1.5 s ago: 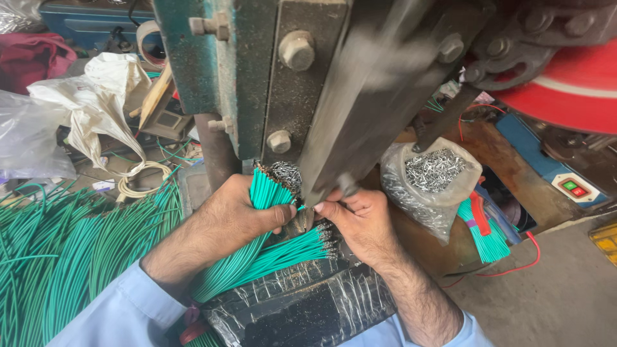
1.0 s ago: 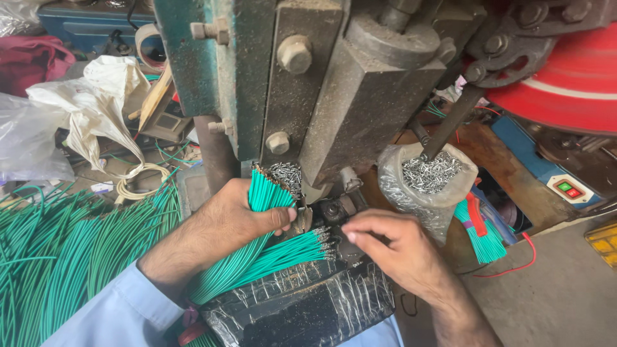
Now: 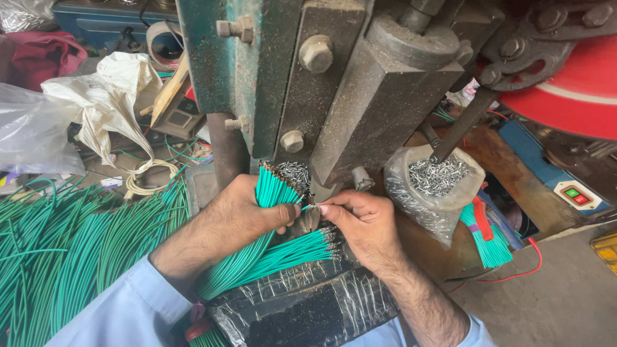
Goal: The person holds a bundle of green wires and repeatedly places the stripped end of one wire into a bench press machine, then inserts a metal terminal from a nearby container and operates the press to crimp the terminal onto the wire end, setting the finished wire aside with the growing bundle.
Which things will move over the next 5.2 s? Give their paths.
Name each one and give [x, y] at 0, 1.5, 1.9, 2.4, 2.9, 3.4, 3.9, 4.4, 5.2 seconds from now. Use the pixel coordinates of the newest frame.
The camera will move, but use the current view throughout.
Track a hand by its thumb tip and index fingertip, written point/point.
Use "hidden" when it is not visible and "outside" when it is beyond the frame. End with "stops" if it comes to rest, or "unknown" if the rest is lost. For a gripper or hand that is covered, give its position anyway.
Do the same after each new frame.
small metal terminal: hidden hidden hidden hidden hidden [355, 258] [346, 206] [316, 206] [313, 207]
right hand: [325, 210]/[321, 205] [326, 209]/[322, 203] [324, 211]/[320, 207] [432, 177]/[432, 166] [446, 167]/[443, 161] [365, 263]/[362, 258] [358, 215]/[353, 207] [325, 210]/[320, 205] [325, 211]/[321, 206]

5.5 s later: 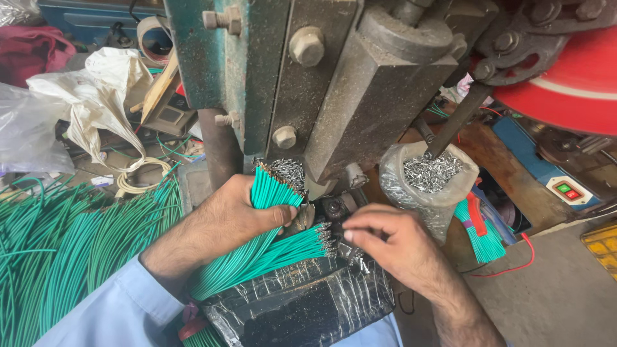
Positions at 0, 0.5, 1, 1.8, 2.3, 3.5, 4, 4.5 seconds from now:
bundle of green wires: [270, 194] [269, 195] [267, 193] [269, 195] [268, 194] [293, 256] [280, 221] [270, 194]
left hand: [293, 217]/[293, 222] [293, 217]/[295, 222] [287, 214]/[287, 221] [295, 217]/[298, 219] [288, 214]/[292, 221] [303, 282]/[299, 266] [298, 241]/[298, 238] [291, 217]/[291, 225]
right hand: [350, 238]/[343, 227] [353, 205]/[346, 199] [320, 208]/[316, 204] [357, 236]/[354, 231] [347, 206]/[341, 197] [323, 230]/[323, 214] [340, 218]/[337, 212] [355, 237]/[352, 233]

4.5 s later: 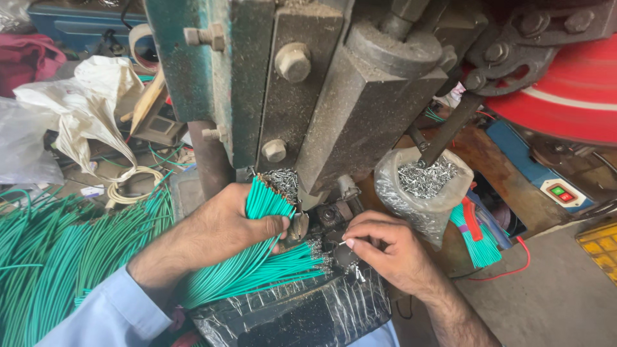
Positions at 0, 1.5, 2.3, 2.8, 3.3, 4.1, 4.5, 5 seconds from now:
small metal terminal: [343, 243] [304, 213] hidden hidden hidden hidden hidden hidden
right hand: [351, 244]/[347, 240] [326, 224]/[319, 216] [358, 249]/[353, 241] [356, 244]/[356, 241] [325, 213]/[322, 207] [350, 245]/[344, 237] [352, 229]/[349, 226] [316, 214]/[311, 211]

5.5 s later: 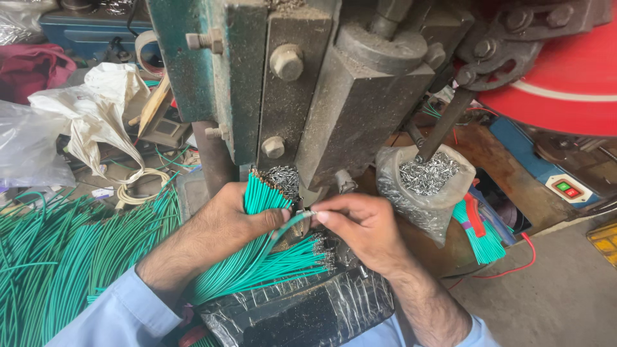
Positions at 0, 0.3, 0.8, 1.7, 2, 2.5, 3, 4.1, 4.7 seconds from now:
right hand: [326, 219]/[318, 212] [354, 247]/[350, 244] [324, 210]/[317, 204] [346, 255]/[347, 244] [343, 238]/[342, 230] [320, 210]/[316, 207] [318, 210]/[312, 207] [348, 254]/[350, 250] [357, 252]/[358, 247]

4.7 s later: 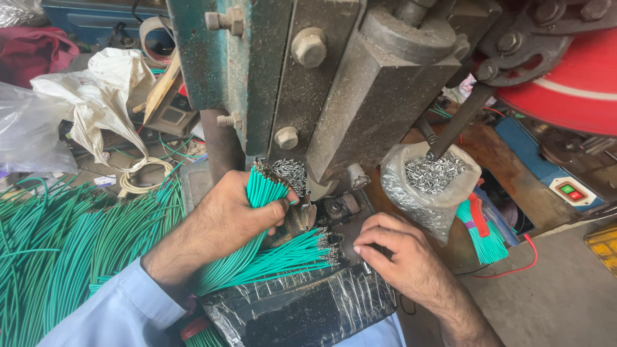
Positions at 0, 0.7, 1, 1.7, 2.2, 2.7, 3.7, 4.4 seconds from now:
bundle of green wires: [263, 191] [270, 191] [270, 190] [271, 192] [273, 194] [269, 192] [274, 199] [271, 197]
left hand: [280, 210]/[293, 206] [290, 212]/[289, 221] [292, 211]/[291, 217] [295, 215]/[293, 220] [297, 217]/[296, 223] [290, 213]/[286, 222] [296, 223]/[288, 222] [295, 220]/[284, 226]
right hand: [360, 249]/[361, 243] [330, 205]/[325, 200] [320, 208]/[315, 205] [365, 261]/[362, 249] [341, 211]/[334, 204] [322, 207]/[320, 207] [428, 173]/[428, 165] [360, 260]/[353, 256]

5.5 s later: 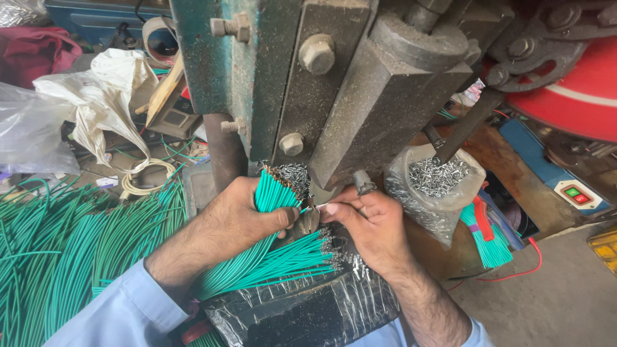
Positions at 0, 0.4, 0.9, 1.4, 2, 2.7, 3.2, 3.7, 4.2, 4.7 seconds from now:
right hand: [330, 209]/[324, 205] [323, 212]/[320, 210] [345, 241]/[341, 232] [348, 226]/[345, 218] [324, 210]/[320, 208] [353, 253]/[352, 247] [335, 210]/[331, 204] [325, 211]/[320, 208] [351, 255]/[352, 249] [356, 245]/[351, 236]

